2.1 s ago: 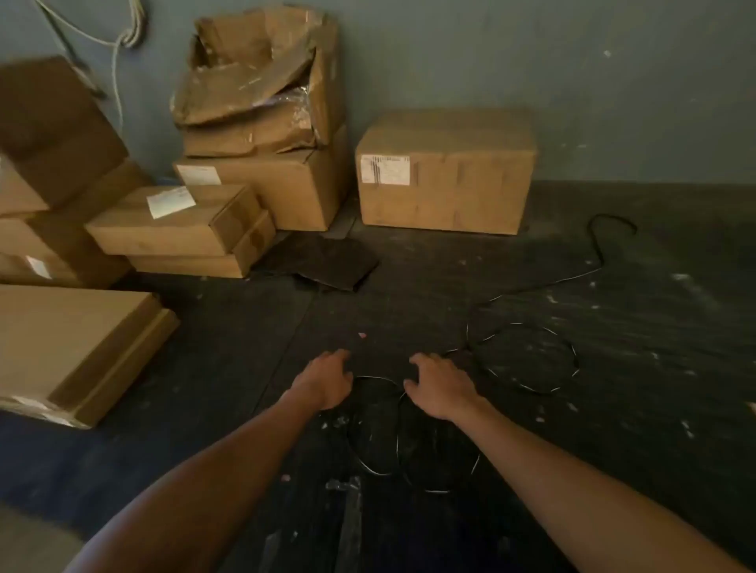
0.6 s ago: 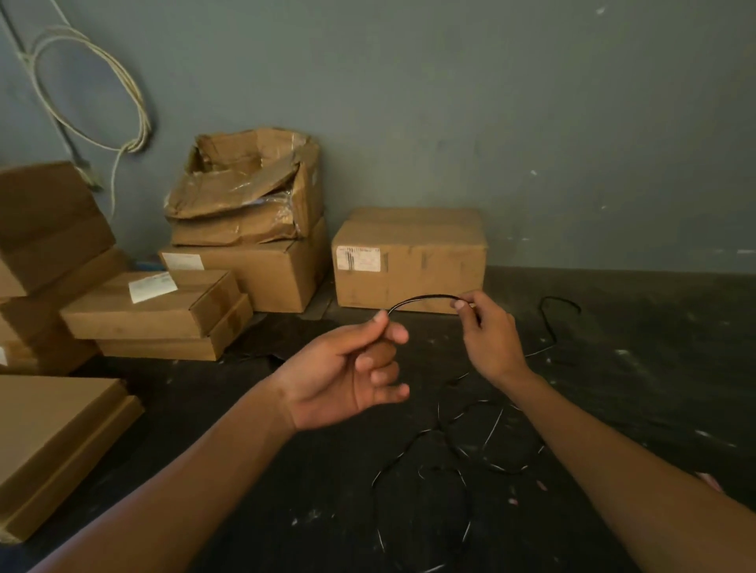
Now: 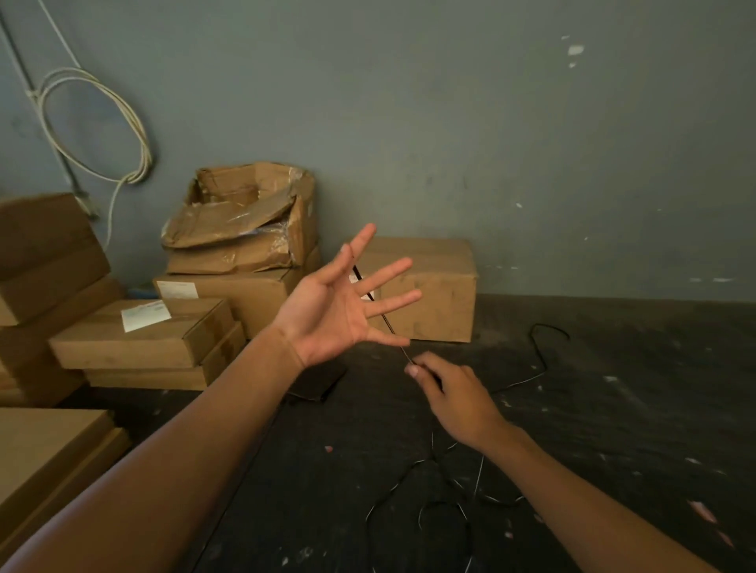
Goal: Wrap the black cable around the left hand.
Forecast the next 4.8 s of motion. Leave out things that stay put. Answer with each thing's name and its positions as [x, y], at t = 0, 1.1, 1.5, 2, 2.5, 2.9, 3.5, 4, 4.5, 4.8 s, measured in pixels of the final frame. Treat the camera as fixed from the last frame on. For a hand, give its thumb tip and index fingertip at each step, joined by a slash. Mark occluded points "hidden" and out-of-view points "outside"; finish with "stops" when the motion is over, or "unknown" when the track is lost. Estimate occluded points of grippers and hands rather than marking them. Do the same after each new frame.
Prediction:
black cable: [443, 437] [479, 419] [480, 403] [486, 399] [438, 408] [386, 345] [409, 338] [420, 335] [424, 309] [404, 298]
left hand: [358, 247]/[381, 229] [313, 235]/[335, 220] [379, 305]/[405, 296] [429, 338]/[482, 336] [437, 273]/[491, 255] [405, 253]/[444, 236] [415, 300]/[455, 298] [437, 305]/[486, 298] [426, 231]/[501, 252] [394, 221]/[459, 232]
right hand: [411, 370]/[406, 371] [406, 319]/[418, 339] [412, 299]/[423, 298] [437, 274]/[437, 277] [424, 367]/[411, 371] [376, 388]/[372, 394] [427, 292]/[433, 289] [461, 267]/[458, 273] [427, 378]/[408, 361] [394, 393]/[382, 384]

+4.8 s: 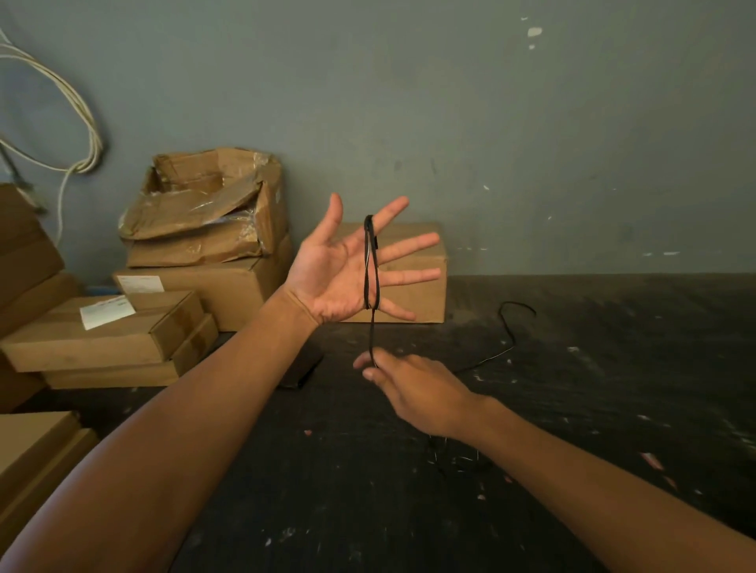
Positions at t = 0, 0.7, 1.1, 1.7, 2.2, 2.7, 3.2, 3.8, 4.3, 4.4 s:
black cable: [372, 278] [380, 315] [396, 330] [396, 294] [379, 280] [393, 307] [414, 317] [410, 288] [377, 278] [373, 285]
left hand: [357, 199]/[422, 210] [366, 246]/[423, 267] [393, 267]/[457, 304] [390, 223]/[462, 249] [355, 214]/[423, 229] [375, 238]/[434, 269] [408, 241]/[476, 283] [417, 224]/[482, 245] [346, 207]/[421, 227] [342, 214]/[416, 234]
right hand: [366, 369]/[354, 362] [404, 286]/[419, 288] [429, 233]/[432, 233] [404, 357]/[387, 334] [359, 390]/[351, 387] [408, 291]/[414, 294] [444, 243]/[446, 249] [407, 359]/[391, 358] [372, 367]/[365, 370] [372, 365]/[368, 374]

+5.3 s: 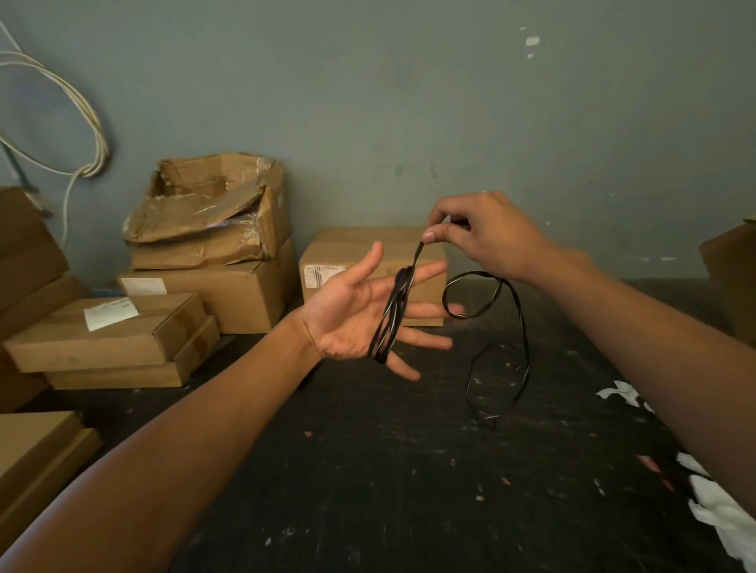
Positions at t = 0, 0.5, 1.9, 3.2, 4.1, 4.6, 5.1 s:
black cable: [392, 314] [389, 316] [359, 292] [397, 297] [373, 275] [384, 317] [387, 322]
left hand: [393, 251]/[452, 280] [405, 263]/[460, 283] [364, 252]/[389, 247] [422, 260]/[486, 252] [360, 216]/[410, 228] [378, 256]/[430, 285] [384, 253]/[452, 291]
right hand: [421, 232]/[426, 235] [445, 268]/[432, 269] [383, 324]/[386, 331] [436, 281]/[435, 300] [375, 349]/[367, 363] [411, 264]/[423, 269] [426, 251]/[424, 258]

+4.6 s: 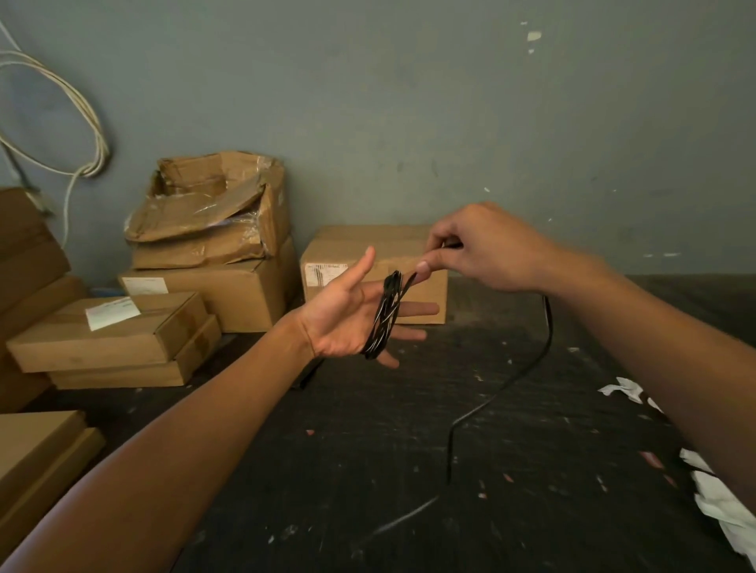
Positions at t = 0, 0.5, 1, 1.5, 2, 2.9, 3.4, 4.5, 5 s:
black cable: [385, 315] [388, 320] [389, 275] [372, 273] [376, 316] [404, 306] [394, 278] [384, 322] [397, 350]
left hand: [379, 254]/[431, 282] [385, 251]/[453, 288] [406, 234]/[462, 227] [376, 228]/[414, 226] [384, 276]/[418, 283] [421, 262]/[475, 263] [407, 234]/[459, 228] [398, 286]/[430, 295] [416, 318]/[457, 330]
right hand: [412, 262]/[424, 267] [427, 248]/[425, 256] [408, 334]/[388, 327] [349, 360]/[353, 379] [394, 273]/[407, 273] [442, 290]/[439, 299] [373, 375]/[362, 376] [418, 269]/[412, 265] [468, 226]/[471, 229]

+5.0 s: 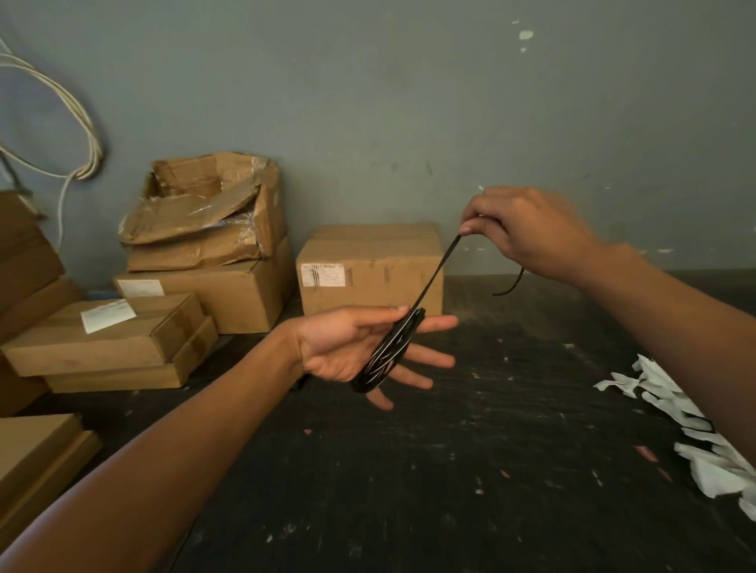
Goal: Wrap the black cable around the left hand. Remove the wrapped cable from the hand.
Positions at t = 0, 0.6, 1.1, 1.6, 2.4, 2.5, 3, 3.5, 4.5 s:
black cable: [391, 347] [400, 281] [365, 268] [371, 302] [403, 345] [403, 348] [403, 348] [432, 358] [423, 520]
left hand: [409, 316]/[450, 327] [416, 239]/[469, 234] [362, 225]/[399, 217] [366, 262]/[397, 257] [425, 306]/[468, 321] [426, 313]/[470, 335] [415, 302]/[401, 339] [428, 317]/[437, 332] [423, 474]/[428, 500]
right hand: [460, 224]/[463, 227] [415, 345]/[400, 328] [382, 375]/[369, 360] [398, 333]/[392, 320] [427, 303]/[423, 302] [427, 309]/[423, 306] [427, 321]/[417, 305] [438, 322]/[428, 316] outside

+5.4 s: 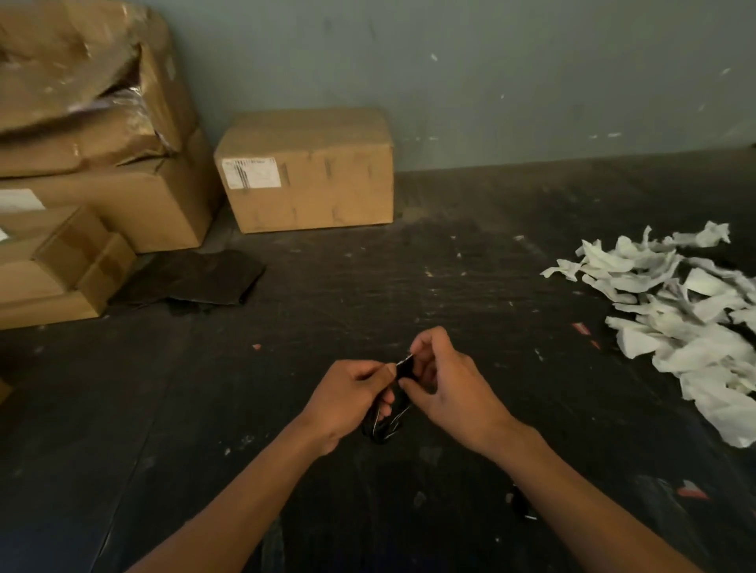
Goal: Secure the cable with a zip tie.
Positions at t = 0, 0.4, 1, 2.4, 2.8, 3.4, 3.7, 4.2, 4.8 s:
black cable: [387, 408] [387, 390] [391, 397] [366, 338] [361, 339] [383, 336] [380, 341] [381, 346] [371, 355]
black tie strap with buckle: [406, 367] [405, 357] [406, 360] [401, 343] [397, 361] [393, 324] [390, 330] [387, 332] [379, 330]
left hand: [392, 367]/[405, 379] [390, 357]/[404, 364] [392, 357]/[402, 373] [379, 326]/[389, 327] [352, 307]/[366, 321] [385, 331]/[399, 333] [389, 337]/[399, 342] [389, 339]/[386, 359] [378, 341]/[378, 337]
right hand: [401, 383]/[406, 351] [406, 370]/[398, 343] [404, 374]/[400, 354] [402, 342]/[395, 334] [388, 364]/[384, 364] [389, 342]/[381, 337] [391, 351]/[380, 339] [390, 354]/[381, 344] [396, 352]/[393, 343]

